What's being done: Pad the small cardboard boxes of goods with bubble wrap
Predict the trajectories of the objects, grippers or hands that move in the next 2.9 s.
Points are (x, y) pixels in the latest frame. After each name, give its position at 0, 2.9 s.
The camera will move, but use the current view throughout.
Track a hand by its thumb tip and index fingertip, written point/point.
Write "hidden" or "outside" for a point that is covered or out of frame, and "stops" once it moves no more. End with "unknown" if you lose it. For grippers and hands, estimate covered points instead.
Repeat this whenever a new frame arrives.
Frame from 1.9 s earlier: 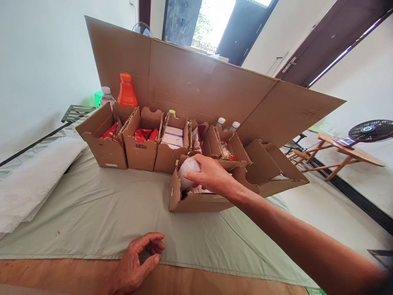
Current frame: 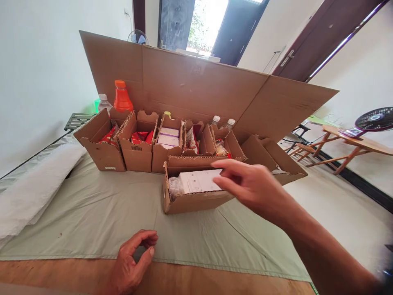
rolled bubble wrap piece: (176, 187) (261, 226)
cardboard box with white carton: (200, 186) (250, 204)
left hand: (151, 246)/(155, 235) outside/(261, 266)
right hand: (214, 177)/(211, 172) (284, 196)/(266, 181)

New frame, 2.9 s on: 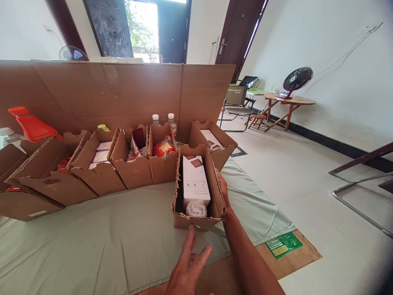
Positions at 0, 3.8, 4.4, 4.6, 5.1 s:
rolled bubble wrap piece: (196, 210) (200, 188) (190, 164) (190, 155) (190, 155)
cardboard box with white carton: (196, 188) (198, 173) (190, 157) (189, 153) (189, 151)
left hand: (209, 294)/(209, 248) (189, 204)/(183, 192) (188, 186)/(186, 189) (187, 179)/(186, 181) (186, 182)/(187, 180)
right hand: (215, 172)/(206, 161) (221, 173)/(208, 173) (206, 180)/(203, 182) (204, 182)/(201, 175) (201, 184)/(199, 174)

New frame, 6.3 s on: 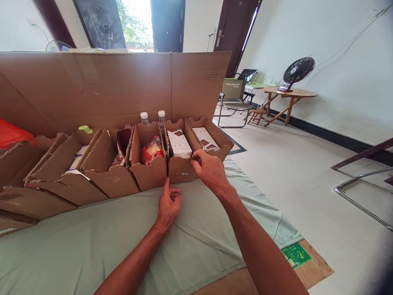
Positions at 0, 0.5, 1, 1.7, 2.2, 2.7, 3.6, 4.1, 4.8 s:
cardboard box with bright red snack bag: (149, 157) (149, 157) (148, 157) (180, 245) (156, 271) (108, 231) (109, 200) (112, 193) (112, 193)
left hand: (179, 195)/(168, 177) (178, 201)/(171, 181) (137, 272)/(146, 258) (120, 237)/(112, 202) (96, 286)/(100, 251) outside/(50, 260) (68, 239)/(66, 213) outside outside
right hand: (194, 160)/(192, 158) (191, 162)/(191, 146) (156, 166)/(153, 167) outside/(280, 268) unknown

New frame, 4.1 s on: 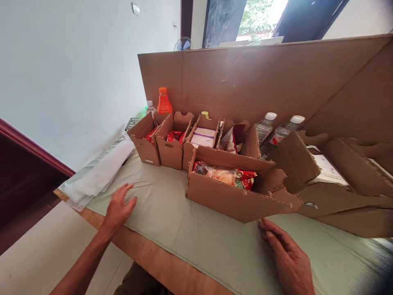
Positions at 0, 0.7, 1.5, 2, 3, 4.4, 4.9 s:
bubble wrap piece: (101, 170) (103, 169) (99, 166) (143, 215) (167, 229) stops
left hand: (134, 195)/(134, 184) (88, 179)/(86, 175) (94, 160)/(96, 162) (155, 246)/(157, 249) (157, 247)/(160, 232) (159, 244)/(163, 233) (160, 229)/(162, 221)

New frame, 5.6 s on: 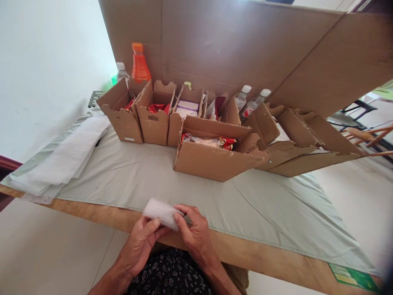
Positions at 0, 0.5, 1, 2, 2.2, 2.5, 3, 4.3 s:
cardboard box with bright red snack bag: (215, 150) (215, 150) (215, 150) (221, 146) (220, 147) (224, 139) (214, 155) (283, 205)
bubble wrap piece: (163, 214) (159, 221) (169, 215) (235, 158) (236, 157) (237, 154) (235, 161) (296, 223)
left hand: (158, 216)/(162, 207) (161, 219)/(165, 207) (168, 212)/(171, 204) (205, 164)/(215, 163) (202, 165)/(214, 163) (196, 161)/(207, 140) (193, 169)/(183, 152) (233, 190)/(231, 164)
right hand: (177, 213)/(172, 207) (175, 224)/(174, 206) (180, 221)/(176, 218) (248, 156)/(251, 161) (230, 162)/(231, 167) (268, 151)/(257, 148) (240, 178)/(238, 171) (286, 248)/(287, 242)

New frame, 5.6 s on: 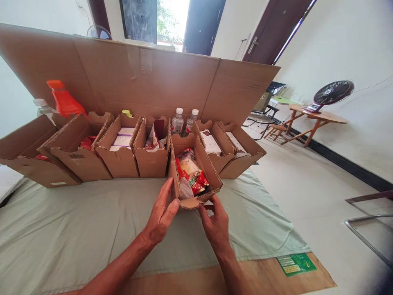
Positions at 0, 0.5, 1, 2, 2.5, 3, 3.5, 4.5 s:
cardboard box with bright red snack bag: (192, 170) (186, 153) (180, 144) stops
bubble wrap piece: (185, 189) (179, 159) hidden hidden hidden hidden hidden hidden
cardboard box with maroon and white pouch: (153, 147) (153, 147) (153, 147) (142, 177) (136, 218) (137, 221) (158, 179) (172, 173)
left hand: (175, 197)/(173, 178) (177, 191)/(170, 175) (172, 193)/(169, 175) (117, 238)/(111, 218) (90, 278)/(80, 251) (117, 276)/(91, 234) (130, 197)/(127, 186) outside
right hand: (199, 201)/(202, 193) (193, 173)/(194, 174) (193, 178)/(190, 177) (144, 208)/(140, 210) (196, 206)/(191, 200) (183, 202)/(172, 192) (186, 205)/(188, 191) unknown

